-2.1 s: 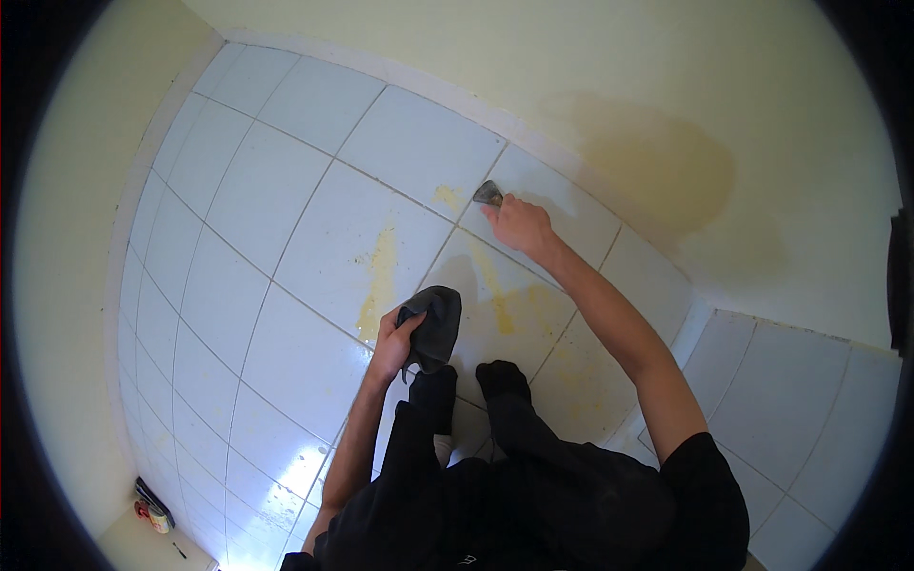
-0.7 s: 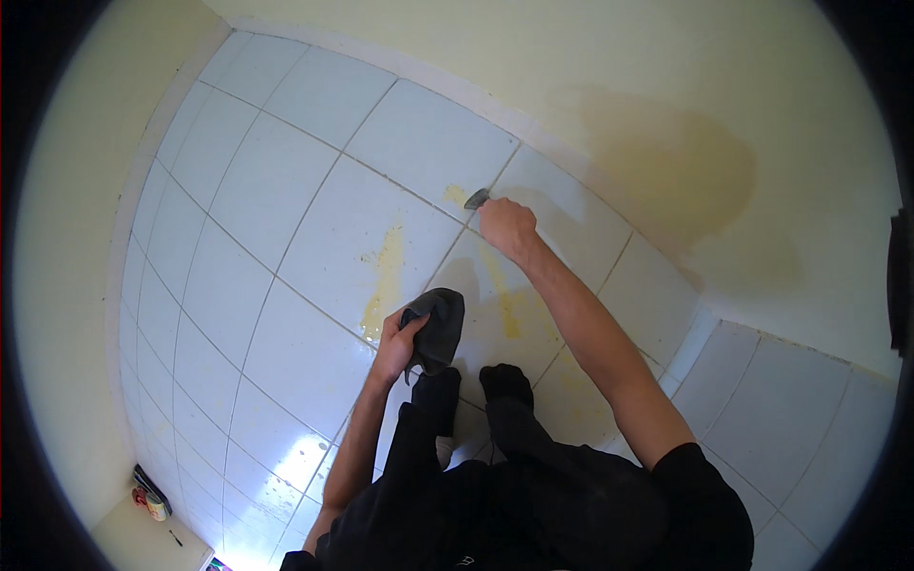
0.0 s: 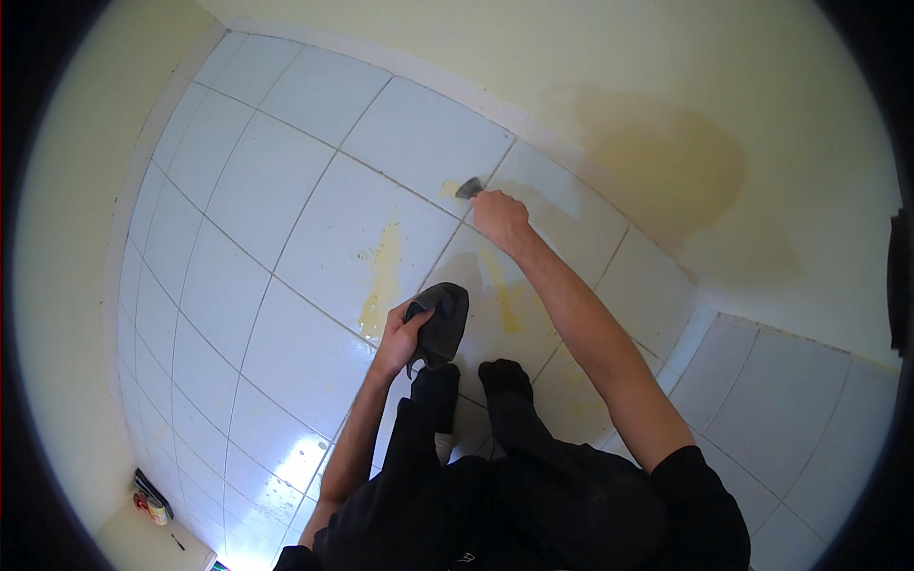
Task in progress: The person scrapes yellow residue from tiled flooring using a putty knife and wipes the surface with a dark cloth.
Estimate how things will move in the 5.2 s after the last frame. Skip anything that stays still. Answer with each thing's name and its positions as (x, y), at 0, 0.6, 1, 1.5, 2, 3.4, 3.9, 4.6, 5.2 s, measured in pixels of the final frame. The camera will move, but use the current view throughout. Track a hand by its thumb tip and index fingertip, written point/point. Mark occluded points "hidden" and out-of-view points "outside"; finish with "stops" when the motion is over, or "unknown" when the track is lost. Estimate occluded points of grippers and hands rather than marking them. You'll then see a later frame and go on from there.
metal putty knife with dark handle: (471, 190) (478, 199) (472, 214) (468, 211) (466, 209) (474, 219) stops
dark grey cloth: (440, 323) (436, 323) (441, 317) (434, 319) (439, 317) (414, 295) (423, 322) (431, 310) (419, 321)
left hand: (430, 309)/(439, 301) (426, 309)/(437, 300) (431, 305)/(440, 298) (426, 306)/(435, 299) (429, 304)/(438, 296) (401, 281)/(414, 271) (410, 313)/(420, 302) (419, 298)/(429, 285) (404, 314)/(415, 301)
right hand: (482, 211)/(484, 216) (488, 210)/(501, 223) (478, 227)/(492, 234) (472, 227)/(477, 239) (470, 225)/(475, 236) (475, 228)/(491, 242) (476, 226)/(492, 238) (484, 229)/(500, 242) (479, 221)/(496, 236)

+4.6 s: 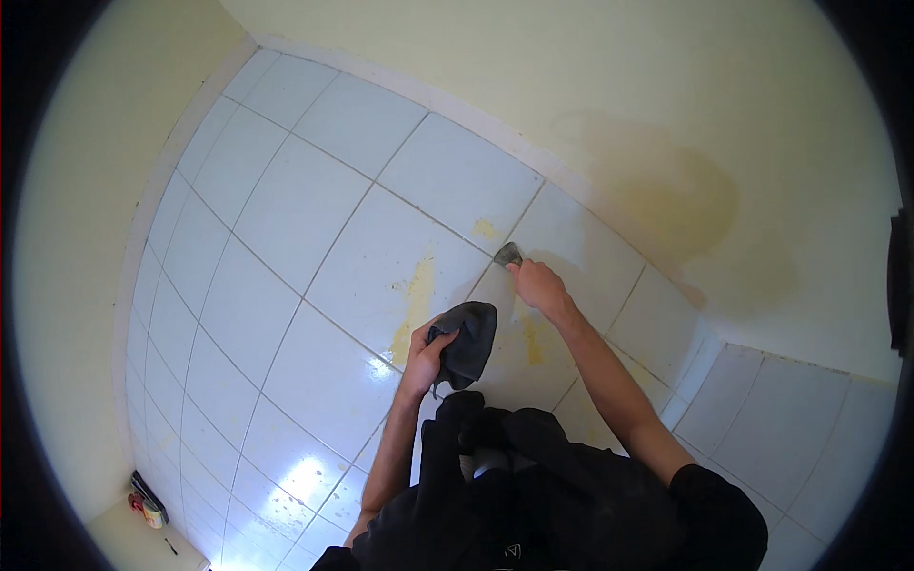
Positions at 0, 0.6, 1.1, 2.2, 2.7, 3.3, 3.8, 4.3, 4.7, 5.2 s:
dark grey cloth: (466, 343) (454, 353) (457, 351) (459, 347) (446, 346) stops
left hand: (454, 331)/(464, 319) (440, 345)/(450, 333) (444, 343)/(454, 331) (446, 337)/(456, 327) (434, 335)/(443, 324) stops
right hand: (512, 266)/(526, 279) (508, 259)/(522, 273) (508, 268)/(522, 280) (511, 274)/(526, 287) (520, 277)/(513, 282) (523, 295)/(512, 293) stops

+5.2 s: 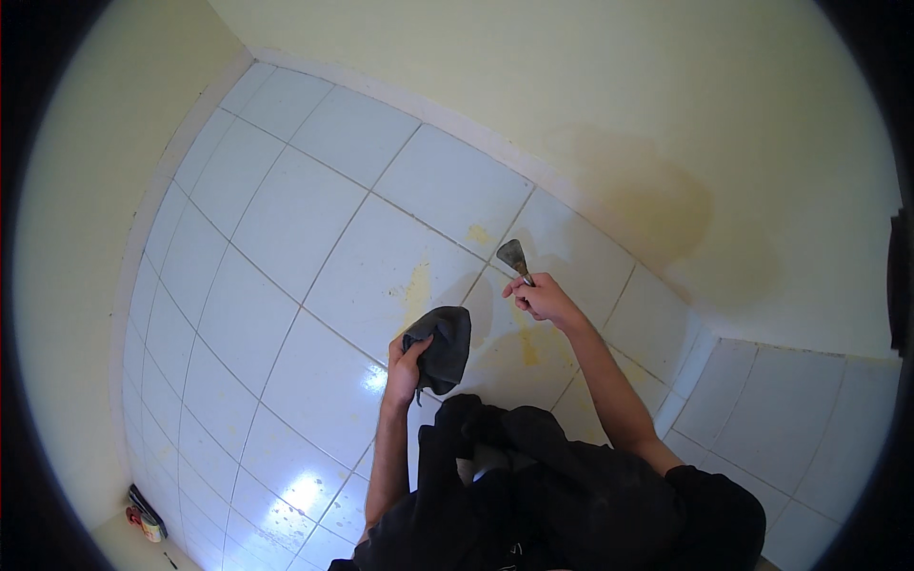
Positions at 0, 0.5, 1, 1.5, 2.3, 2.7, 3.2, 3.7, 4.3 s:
metal putty knife with dark handle: (516, 260) (514, 253) (508, 242) (510, 244) (505, 263) (503, 257) (508, 253) (505, 259) (507, 244)
right hand: (519, 293)/(509, 297) (516, 284)/(503, 283) (508, 272)/(495, 268) (514, 272)/(498, 266) (523, 285)/(526, 286) (520, 278)/(525, 278) (525, 279)/(520, 277) (529, 280)/(526, 280) (522, 269)/(514, 271)

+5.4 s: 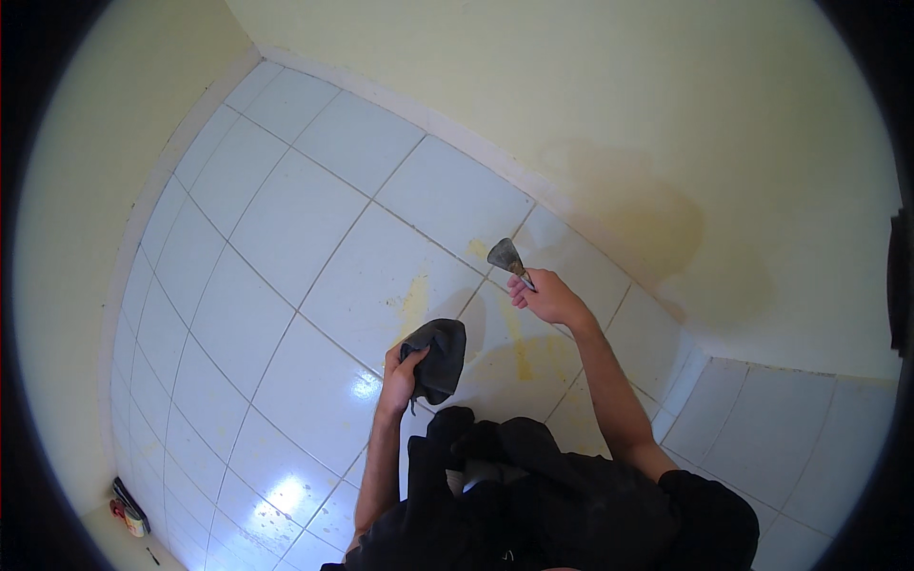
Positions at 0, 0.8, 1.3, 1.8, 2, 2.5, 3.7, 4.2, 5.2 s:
metal putty knife with dark handle: (510, 261) (488, 265) (491, 262) (493, 256) (493, 263) (488, 260) (480, 261) (474, 260) (475, 252)
right hand: (525, 289)/(514, 288) (487, 273)/(500, 287) (488, 274)/(496, 289) (489, 268)/(496, 283) (489, 269)/(496, 283) (484, 267)/(491, 280) (475, 268)/(481, 283) stops

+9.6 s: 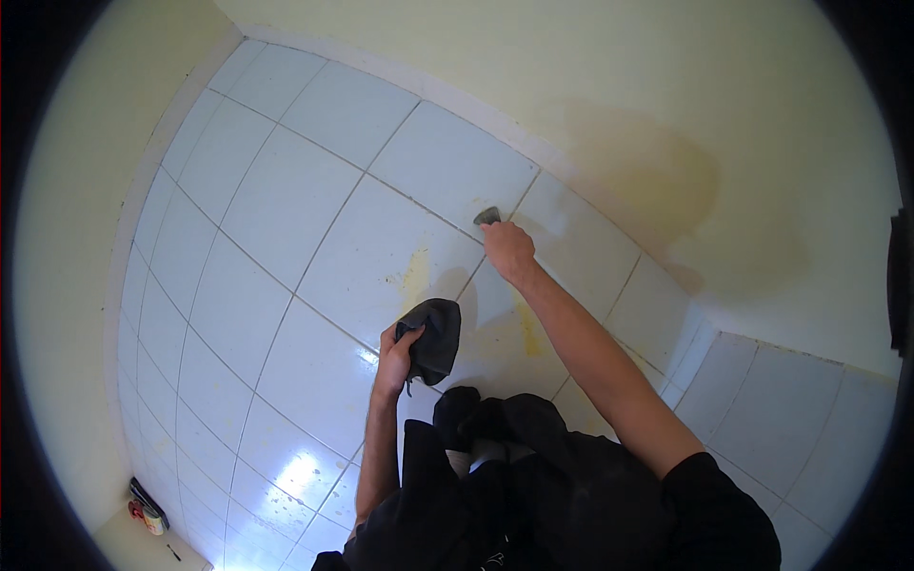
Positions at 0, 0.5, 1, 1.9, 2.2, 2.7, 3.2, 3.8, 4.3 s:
metal putty knife with dark handle: (488, 217) (493, 219) (497, 228) (509, 240) (543, 272) (606, 289) (609, 298) (610, 296) (585, 270)
dark grey cloth: (431, 340) (431, 341) (430, 341) (412, 326) (403, 219) (570, 270) (466, 147) (478, 151) (562, 321)
left hand: (419, 325)/(429, 318) (419, 327)/(428, 319) (416, 327)/(426, 319) (399, 313)/(407, 304) (401, 219)/(397, 194) (562, 259)/(577, 242) (474, 161)/(468, 136) (473, 164)/(478, 139) (564, 317)/(574, 312)
right hand: (486, 230)/(494, 244) (492, 232)/(500, 245) (497, 237)/(508, 247) (519, 254)/(525, 257) (548, 285)/(551, 285) (604, 307)/(601, 305) (612, 313)/(607, 310) (610, 313)/(603, 311) (594, 292)/(584, 286)

